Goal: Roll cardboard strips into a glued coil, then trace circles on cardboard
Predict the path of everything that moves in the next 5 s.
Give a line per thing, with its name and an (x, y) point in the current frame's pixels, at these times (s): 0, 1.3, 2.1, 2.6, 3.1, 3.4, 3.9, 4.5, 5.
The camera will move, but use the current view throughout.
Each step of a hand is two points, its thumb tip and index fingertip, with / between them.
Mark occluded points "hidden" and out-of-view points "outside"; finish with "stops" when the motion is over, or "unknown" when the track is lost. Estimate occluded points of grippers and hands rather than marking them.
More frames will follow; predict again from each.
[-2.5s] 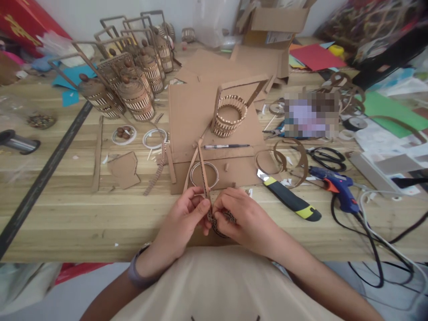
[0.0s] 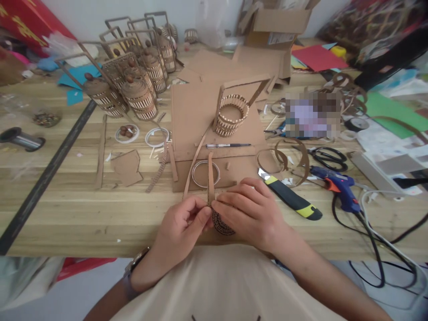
corrugated cardboard strip: (211, 183) (201, 184) (207, 185) (211, 180) (219, 185) (220, 180) (220, 174) (220, 173) (222, 180)
left hand: (211, 206)/(208, 221) (213, 215)/(218, 226) (216, 216)/(219, 226) (220, 214)/(216, 217) (215, 218)/(210, 230) (218, 210)/(221, 212) (213, 205)/(218, 218) (214, 203)/(221, 213) (221, 210)/(229, 214)
right hand: (218, 210)/(210, 210) (226, 206)/(218, 212) (230, 205)/(224, 212) (225, 207)/(218, 212) (227, 208)/(231, 215) (223, 204)/(221, 212) (225, 201)/(219, 208) (217, 205)/(212, 197) (228, 197)/(235, 187)

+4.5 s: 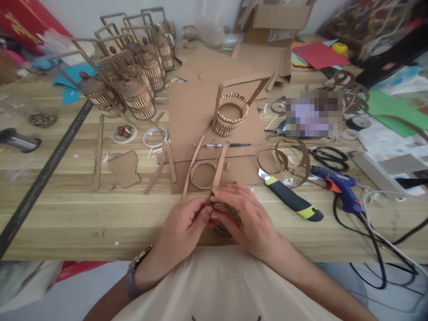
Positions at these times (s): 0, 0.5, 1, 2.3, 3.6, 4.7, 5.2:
corrugated cardboard strip: (219, 175) (221, 182) (231, 179) (211, 196) (217, 185) (224, 186) (222, 181)
thin brown paper liner strip: hidden (232, 192) (241, 193) (232, 189) (249, 191) (255, 195) (249, 191)
left hand: (213, 206)/(220, 216) (220, 213)/(228, 216) (218, 210)/(230, 219) (220, 215)/(225, 223) (227, 213)/(231, 217) (228, 206)/(228, 221) (221, 202)/(221, 222)
right hand: (216, 208)/(211, 200) (228, 200)/(234, 189) (232, 198)/(239, 190) (226, 207)/(233, 184) (234, 204)/(243, 204) (234, 207)/(239, 203) (230, 207)/(241, 191)

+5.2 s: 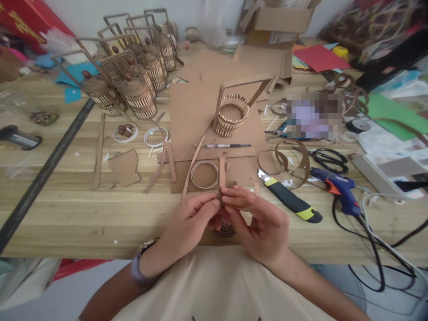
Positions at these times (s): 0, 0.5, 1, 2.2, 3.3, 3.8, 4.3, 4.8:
corrugated cardboard strip: (222, 180) (224, 181) (221, 178) (222, 185) (220, 187) (219, 189) (215, 195) (217, 196)
thin brown paper liner strip: (249, 191) (246, 189) (238, 183) (245, 198) (247, 198) (242, 200) (234, 190) (239, 191)
left hand: (221, 201)/(220, 221) (215, 202)/(218, 218) (220, 198)/(221, 215) (217, 202)/(221, 219) (221, 208)/(218, 219) (226, 208)/(221, 214) (219, 205)/(223, 210) (221, 207)/(225, 211)
right hand: (229, 206)/(241, 190) (224, 206)/(228, 194) (227, 202)/(233, 186) (228, 210)/(231, 210) (234, 203)/(246, 200) (233, 201)/(244, 198) (342, 199)/(352, 197) (353, 204)/(351, 206)

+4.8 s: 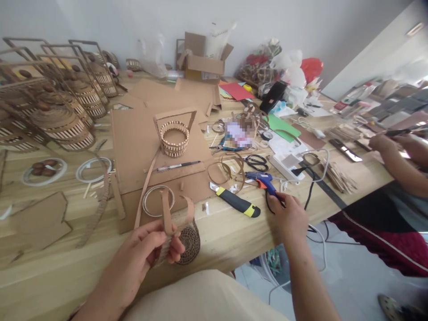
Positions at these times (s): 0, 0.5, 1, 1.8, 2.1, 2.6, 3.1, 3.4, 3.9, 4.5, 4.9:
corrugated cardboard strip: (167, 223) (172, 216) (166, 212) (162, 200) (162, 199) (161, 196) (167, 199) (167, 195) (169, 203) stops
thin brown paper liner strip: (188, 210) (196, 204) (187, 209) (181, 207) (181, 203) (184, 200) (185, 198) (184, 200) (189, 203) (194, 206) (193, 215)
left hand: (171, 234)/(177, 236) (179, 233)/(184, 237) (178, 228)/(180, 241) (170, 216)/(166, 226) (165, 216)/(166, 220) (175, 214)/(176, 220) (166, 218)/(169, 230) (167, 212)/(170, 227) (166, 218)/(166, 237) (171, 220)/(172, 237) (169, 221)/(170, 238)
right hand: (273, 193)/(275, 194) (186, 240)/(185, 217) (176, 227)/(178, 232) (165, 218)/(168, 225) (162, 218)/(165, 222) (170, 211)/(168, 214) (172, 214)/(166, 216) (173, 213)/(168, 211) (182, 208)/(174, 212) (182, 210)/(175, 214) (179, 218)/(172, 224)

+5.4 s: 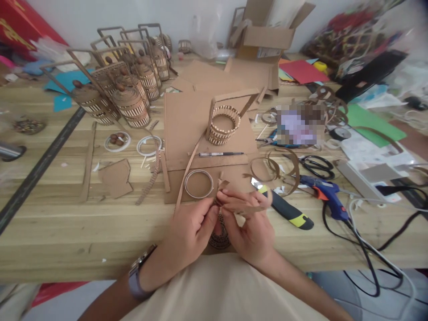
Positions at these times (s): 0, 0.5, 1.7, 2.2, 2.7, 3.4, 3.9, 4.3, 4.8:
corrugated cardboard strip: (219, 189) (220, 202) (224, 203) (235, 210) (241, 212) (260, 190) (246, 196) (243, 184) (243, 184)
thin brown paper liner strip: (249, 209) (258, 210) (354, 210) outside hidden hidden hidden hidden hidden
rolled cardboard coil: (220, 233) (220, 233) (220, 233) (220, 233) (220, 233) (220, 233) (221, 222) (227, 218) (217, 210)
left hand: (218, 208)/(217, 226) (223, 211)/(218, 229) (218, 213)/(220, 226) (224, 219)/(219, 233) (226, 222)/(215, 240) (214, 218)/(208, 204) (216, 230)/(221, 207) (213, 224)/(231, 205) (205, 210)/(223, 192)
right hand: (226, 205)/(218, 206) (230, 205)/(221, 204) (336, 212)/(352, 219) outside unknown

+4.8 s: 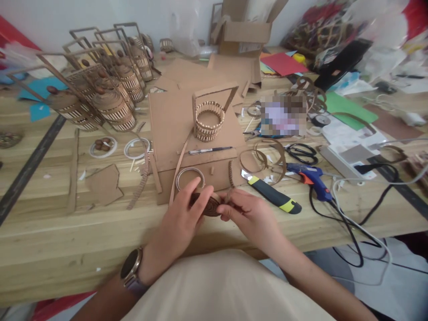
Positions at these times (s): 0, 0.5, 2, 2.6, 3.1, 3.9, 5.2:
rolled cardboard coil: (208, 204) (196, 204) (198, 217) (207, 223) (208, 218) (201, 206) (204, 208)
left hand: (197, 206)/(212, 186) (203, 211)/(203, 185) (201, 234)/(200, 197) (210, 241)/(210, 201) (213, 238)/(214, 196) (210, 221)/(205, 184) (222, 228)/(213, 187)
right hand: (216, 202)/(228, 219) (202, 210)/(216, 224) (221, 176)/(212, 172) (211, 184)/(211, 187) (219, 172)/(216, 176) (215, 202)/(221, 171) (215, 198)/(217, 200)

